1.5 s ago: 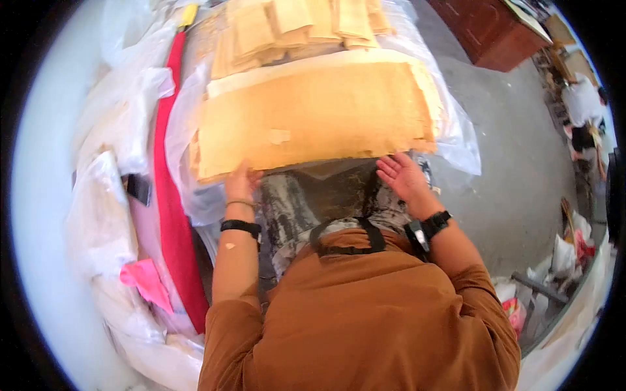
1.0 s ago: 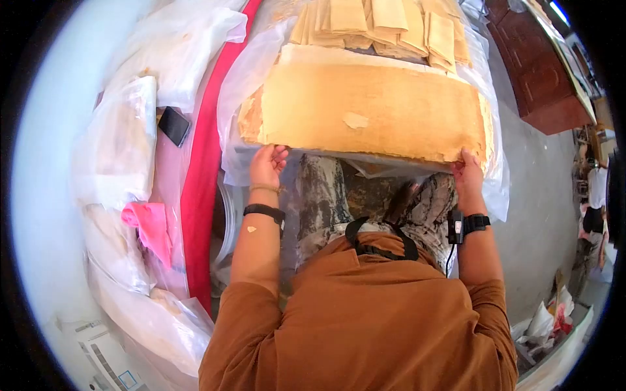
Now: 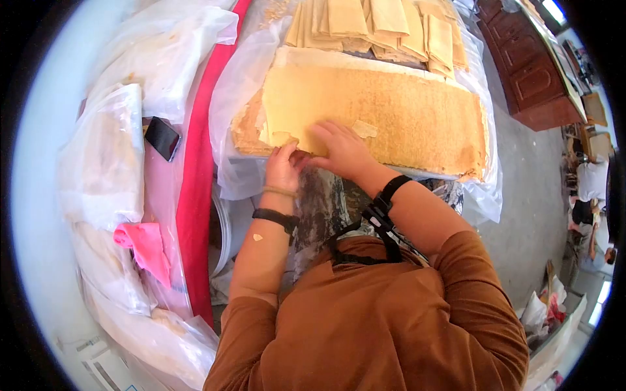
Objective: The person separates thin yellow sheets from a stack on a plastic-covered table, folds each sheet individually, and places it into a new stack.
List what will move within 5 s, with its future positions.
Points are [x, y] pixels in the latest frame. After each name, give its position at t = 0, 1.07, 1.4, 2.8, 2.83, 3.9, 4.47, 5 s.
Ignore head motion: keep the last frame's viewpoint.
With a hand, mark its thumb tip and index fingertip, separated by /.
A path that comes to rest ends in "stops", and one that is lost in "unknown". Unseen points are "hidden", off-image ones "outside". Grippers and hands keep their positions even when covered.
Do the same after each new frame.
thin yellow sheet: [370, 115] [381, 100] [411, 104] [532, 136] [534, 138] [566, 147] [578, 176] [585, 206]
left hand: [292, 143]/[292, 140] [285, 151]/[278, 161] [351, 147]/[349, 121] [436, 159]/[441, 137] [436, 160]/[441, 137] [447, 155]/[460, 142] stops
right hand: [314, 159]/[316, 127] [370, 99]/[364, 101] [430, 87]/[421, 98] [596, 180]/[593, 170] [599, 182]/[596, 173] unknown

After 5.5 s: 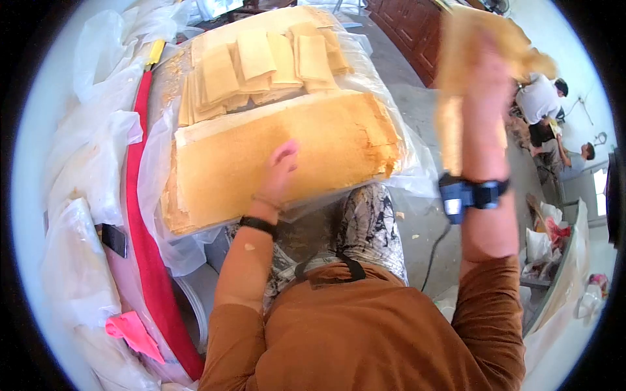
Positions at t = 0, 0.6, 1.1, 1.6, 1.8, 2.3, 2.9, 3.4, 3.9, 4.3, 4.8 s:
thin yellow sheet: [469, 54] [281, 160] [279, 168] [279, 168] [256, 167] [228, 173] [232, 184] [242, 177] [254, 172] [255, 171] [250, 172]
left hand: [294, 155]/[294, 142] [223, 199]/[228, 198] [216, 213]/[219, 211] [221, 211]/[223, 208] [228, 210]/[229, 207] [215, 217]/[222, 214] [230, 220]/[237, 233] [202, 191]/[185, 192] [217, 199]/[206, 199] [194, 191]/[193, 191] [195, 197]/[190, 196]
right hand: [463, 47]/[465, 29] [328, 233]/[319, 242] [378, 185]/[372, 188] [382, 151]/[377, 149] [281, 146]/[281, 157] [213, 196]/[208, 179] [292, 209]/[295, 212] [308, 185]/[307, 186] [318, 160]/[319, 163] [314, 151]/[317, 155] [291, 167]/[287, 144]

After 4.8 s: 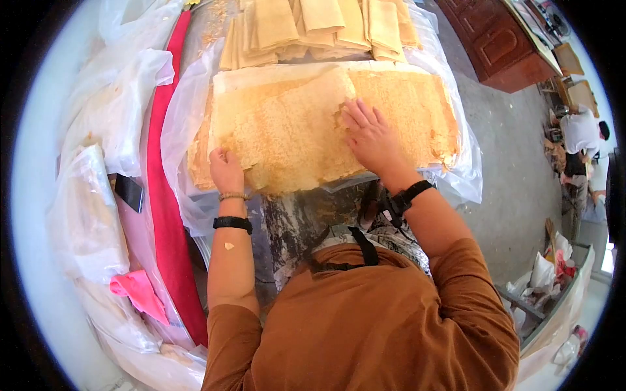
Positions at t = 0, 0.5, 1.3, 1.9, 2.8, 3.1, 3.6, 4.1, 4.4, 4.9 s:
thin yellow sheet: [298, 132] [297, 133] [303, 134] [318, 130] [323, 126] [319, 127] [314, 126] [314, 126] [311, 122] [311, 119]
left hand: [229, 150]/[222, 149] [230, 152]/[221, 147] [245, 183]/[252, 189] [278, 182]/[280, 188] [260, 176]/[263, 178] [256, 174]/[262, 181] [263, 169]/[245, 171] [256, 162]/[251, 166] [239, 147]/[235, 151] [269, 180]/[275, 182]
right hand: [347, 136]/[348, 110] [337, 137]/[343, 110] [375, 146]/[383, 148] [344, 190]/[334, 167] [325, 187]/[307, 171] [319, 188]/[303, 170] [316, 185]/[297, 171] [312, 190]/[298, 167] [310, 184]/[299, 161] [309, 158]/[308, 153]

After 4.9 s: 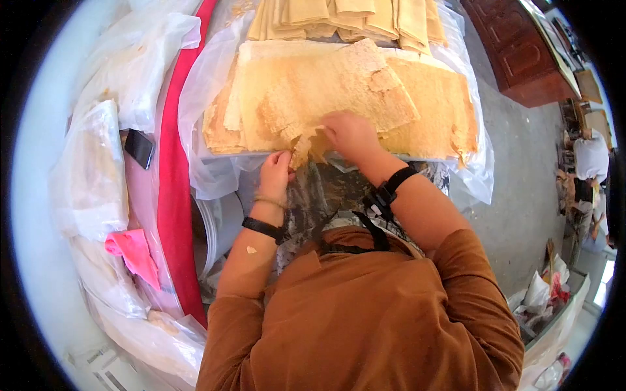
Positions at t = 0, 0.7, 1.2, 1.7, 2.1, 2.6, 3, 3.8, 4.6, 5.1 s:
thin yellow sheet: [335, 93] [339, 93] [344, 96] [373, 109] [375, 109] [382, 105] [377, 104] [385, 99] [380, 119] [385, 118]
left hand: [284, 149]/[290, 152] [305, 144]/[307, 149] [316, 156]/[323, 161] [307, 134]/[324, 111] [340, 114]/[333, 114] [353, 111]/[340, 108] [349, 108]/[335, 108] [365, 130]/[377, 109] [352, 108]/[339, 108] [404, 140]/[405, 107]
right hand: [328, 130]/[327, 126] [337, 147]/[325, 130] [349, 149]/[340, 137] [401, 148]/[395, 139] [413, 124]/[412, 128] [393, 157]/[395, 135] [397, 149]/[404, 125] [413, 141]/[408, 129] [419, 113]/[422, 115] [422, 103]/[427, 100]

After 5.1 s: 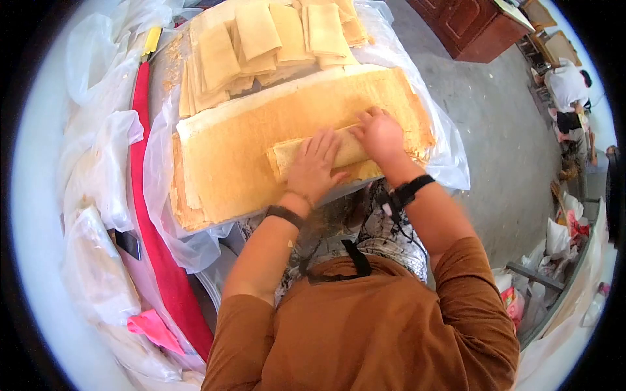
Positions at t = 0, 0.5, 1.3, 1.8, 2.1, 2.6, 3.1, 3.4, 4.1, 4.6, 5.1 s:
thin yellow sheet: [328, 150] [323, 150] [185, 41] [216, 53] stops
thin yellow sheet: [293, 122] [293, 122] [293, 122] [293, 122] [293, 122] [293, 146] [278, 160] [278, 157] [260, 168] [275, 161] [284, 155]
left hand: [346, 170]/[337, 137] [320, 171]/[308, 137] [191, 68]/[184, 58] [329, 152]/[326, 130] [346, 179]/[348, 154] [211, 219]/[205, 215] [216, 213]/[208, 211] [221, 208]/[219, 210] [216, 205]/[223, 205] [226, 192]/[220, 180] [218, 182]/[219, 176]
right hand: [352, 125]/[359, 118] [335, 158]/[336, 131] [436, 204]/[431, 197] [429, 180]/[424, 174] [416, 176]/[409, 171] [397, 179]/[389, 173] [352, 197]/[344, 193] [317, 207]/[313, 191] [258, 203]/[246, 186] [251, 185]/[256, 177] [242, 179]/[241, 167]

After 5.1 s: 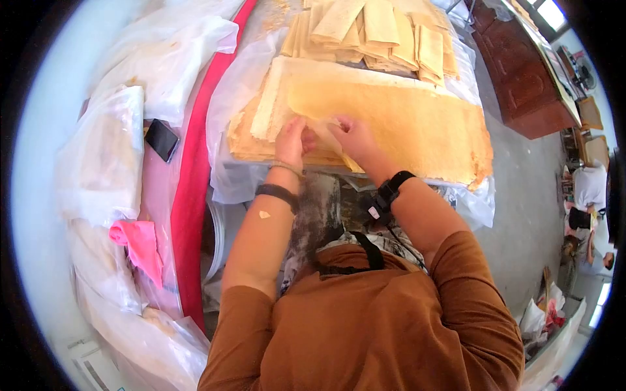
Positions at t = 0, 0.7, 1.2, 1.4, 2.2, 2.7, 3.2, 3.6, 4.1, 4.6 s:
thin yellow sheet: [386, 123] [384, 125] [384, 125] [380, 123] [384, 122] [383, 122] [376, 113] [376, 124] [385, 128] [382, 128]
left hand: [307, 119]/[305, 117] [309, 128]/[308, 128] [289, 145]/[285, 144] [294, 151]/[289, 147] [293, 149]/[292, 153] [293, 146]/[289, 148] [287, 137]/[282, 146] [286, 143]/[285, 138] [305, 122]/[301, 126] [278, 135]/[272, 141]
right hand: [329, 129]/[330, 120] [327, 147]/[319, 137] [330, 154]/[320, 139] [325, 155]/[318, 141] [331, 158]/[324, 145] [373, 165]/[368, 159] [438, 205]/[433, 198] [423, 195]/[421, 190] [323, 150]/[327, 123] [322, 132]/[323, 137]

